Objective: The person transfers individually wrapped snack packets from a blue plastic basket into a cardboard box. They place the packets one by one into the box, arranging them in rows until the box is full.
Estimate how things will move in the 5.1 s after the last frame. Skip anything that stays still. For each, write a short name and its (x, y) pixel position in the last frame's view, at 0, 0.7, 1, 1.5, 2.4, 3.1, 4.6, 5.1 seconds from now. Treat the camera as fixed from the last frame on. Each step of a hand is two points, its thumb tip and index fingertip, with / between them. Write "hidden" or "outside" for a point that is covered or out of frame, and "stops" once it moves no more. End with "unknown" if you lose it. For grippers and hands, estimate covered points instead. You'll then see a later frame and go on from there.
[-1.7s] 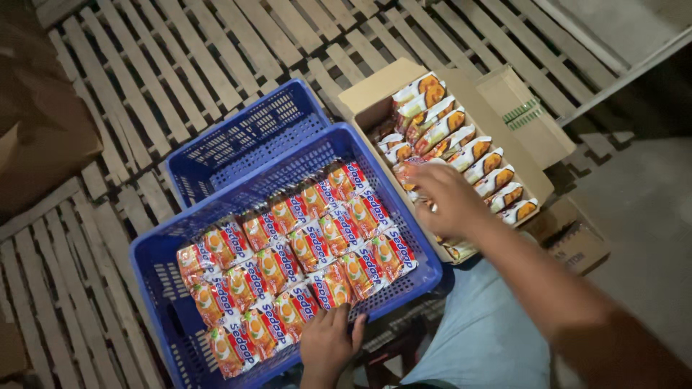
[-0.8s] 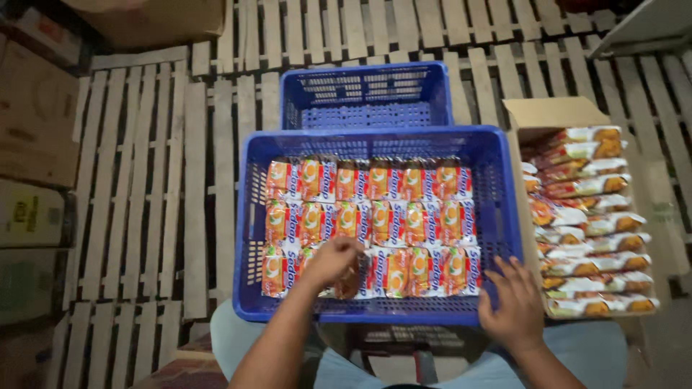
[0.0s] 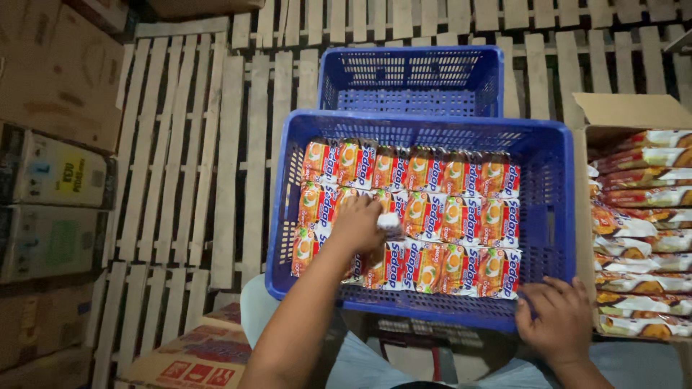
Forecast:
red and white Sedaap packet: (384, 228) (431, 272) (496, 303) (632, 199) (602, 194) hidden hidden hidden
left hand: (383, 240)/(382, 221) (419, 271)/(408, 262) (440, 268)/(456, 300) (456, 307)/(439, 300) (448, 306)/(436, 301) (453, 306)/(441, 298) (387, 256)/(377, 238) (383, 278)/(374, 263)
right hand: (524, 307)/(523, 297) (482, 322)/(489, 297) (539, 345)/(515, 304) (658, 241)/(644, 200) (607, 217)/(581, 194) (614, 231)/(597, 188) (509, 288)/(513, 285) (512, 291)/(514, 280)

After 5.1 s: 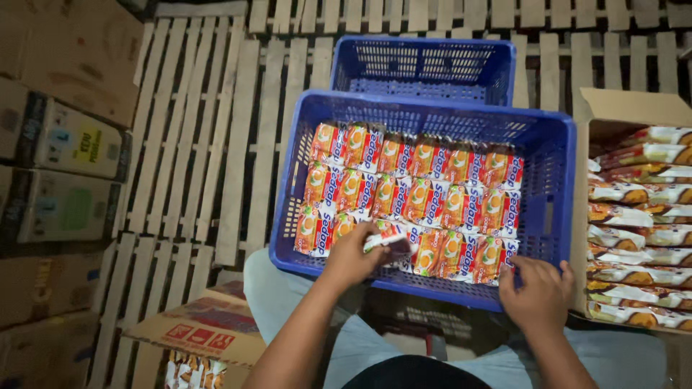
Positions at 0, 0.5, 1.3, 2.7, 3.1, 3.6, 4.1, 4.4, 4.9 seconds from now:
red and white Sedaap packet: (389, 242) (471, 263) (621, 171) (620, 190) (620, 190) hidden hidden hidden hidden
red and white Sedaap packet: (362, 147) (362, 147) (362, 147) (362, 147) (362, 147) (365, 143) (367, 173) (371, 188) (447, 251)
left hand: (385, 255)/(377, 241) (447, 245)/(444, 251) (420, 278)/(419, 269) (421, 274)/(424, 269) (356, 217)/(356, 211) (367, 152)/(365, 130) (354, 184)/(354, 175) (371, 206)/(357, 202) (426, 241)/(426, 276)
right hand: (510, 277)/(513, 267) (492, 300)/(481, 279) (657, 194)/(629, 172) (517, 275)/(522, 261) (514, 272)/(518, 263) (524, 259)/(523, 251) (527, 272)/(520, 268) (527, 269)/(523, 261) (481, 288)/(467, 263)

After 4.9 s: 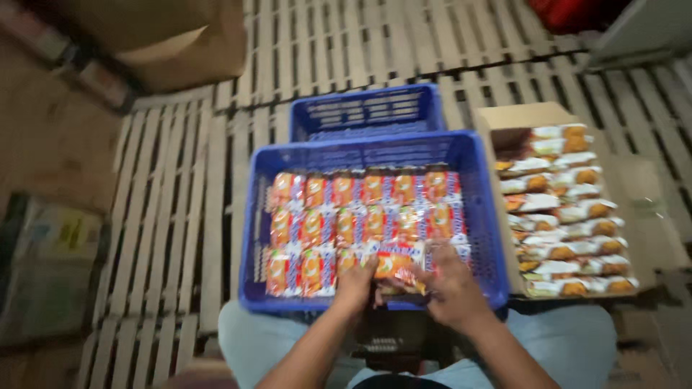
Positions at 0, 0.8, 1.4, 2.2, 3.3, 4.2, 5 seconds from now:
red and white Sedaap packet: (398, 268) (517, 152) (501, 163) (516, 165) hidden hidden hidden
red and white Sedaap packet: (315, 228) (315, 228) (315, 228) (315, 228) (311, 228) (444, 274) (502, 132)
left hand: (376, 262)/(383, 295) (407, 300)/(393, 293) (405, 304)/(391, 296) (393, 290)/(389, 293) (325, 243)/(311, 222) (424, 269)/(424, 272) (419, 310)/(408, 300)
right hand: (431, 296)/(409, 273) (517, 159)/(510, 143) (483, 173)/(498, 166) (472, 285)/(467, 263) (470, 287)/(468, 275) (444, 300)/(432, 283) (512, 143)/(512, 118)

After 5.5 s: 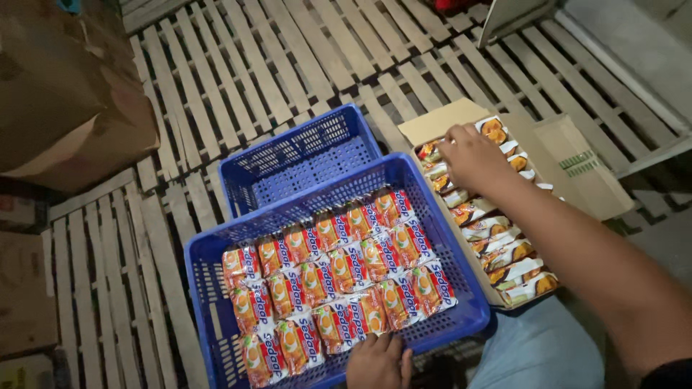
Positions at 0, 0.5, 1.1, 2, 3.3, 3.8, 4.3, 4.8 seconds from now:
open cardboard box: (492, 211) (492, 211) (492, 211) (492, 211) (508, 202) (530, 195) (546, 200) (532, 197)
left hand: (413, 356)/(401, 351) (414, 356)/(400, 351) (413, 358)/(399, 356) (408, 354)/(399, 346) (404, 352)/(392, 351) (394, 346)/(386, 341) unknown
right hand: (452, 174)/(450, 163) (458, 158)/(453, 162) (425, 190)/(427, 161) (463, 241)/(463, 208) (552, 304)/(561, 268) (654, 274)/(628, 256) (643, 264)/(637, 247) (600, 247)/(653, 238)

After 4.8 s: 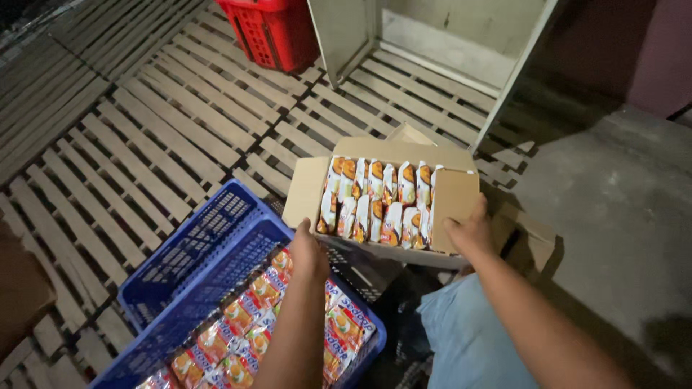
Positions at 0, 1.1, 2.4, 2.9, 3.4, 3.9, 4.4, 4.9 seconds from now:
open cardboard box: (389, 205) (401, 208) (384, 225) (416, 219) (417, 217) (419, 216) (425, 216) (414, 215)
left hand: (310, 224)/(309, 236) (348, 239)/(342, 232) (328, 221)/(328, 223) (354, 189)/(347, 173) (328, 186)/(324, 192) (407, 257)/(392, 241) (412, 250)/(395, 226) (387, 252)/(362, 214)
right hand: (447, 226)/(482, 201) (446, 229)/(475, 206) (440, 226)/(444, 209) (472, 224)/(488, 216) (484, 229)/(496, 223) (501, 205)/(491, 208) (474, 222)/(457, 202) (477, 216)/(461, 188)

